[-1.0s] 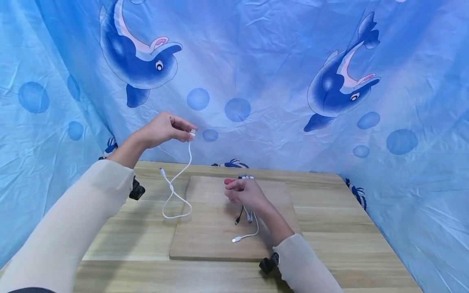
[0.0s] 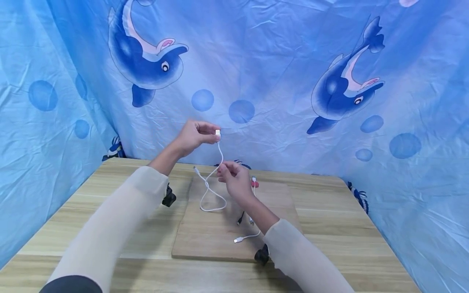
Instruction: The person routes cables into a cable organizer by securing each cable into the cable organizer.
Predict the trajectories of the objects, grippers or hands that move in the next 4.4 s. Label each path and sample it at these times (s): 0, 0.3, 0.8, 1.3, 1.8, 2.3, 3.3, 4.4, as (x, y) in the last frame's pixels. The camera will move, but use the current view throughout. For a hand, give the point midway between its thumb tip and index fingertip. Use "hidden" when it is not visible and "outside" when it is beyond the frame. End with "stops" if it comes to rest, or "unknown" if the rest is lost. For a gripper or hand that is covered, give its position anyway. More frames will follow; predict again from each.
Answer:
long white USB cable: (207, 187) (213, 193) (226, 211) (228, 218) (231, 221) (235, 222) (236, 221) (234, 217)
left hand: (216, 134) (221, 139) (227, 155) (230, 167) (233, 172) (234, 175) stops
right hand: (214, 165) (217, 170) (224, 185) (226, 194) (231, 199) stops

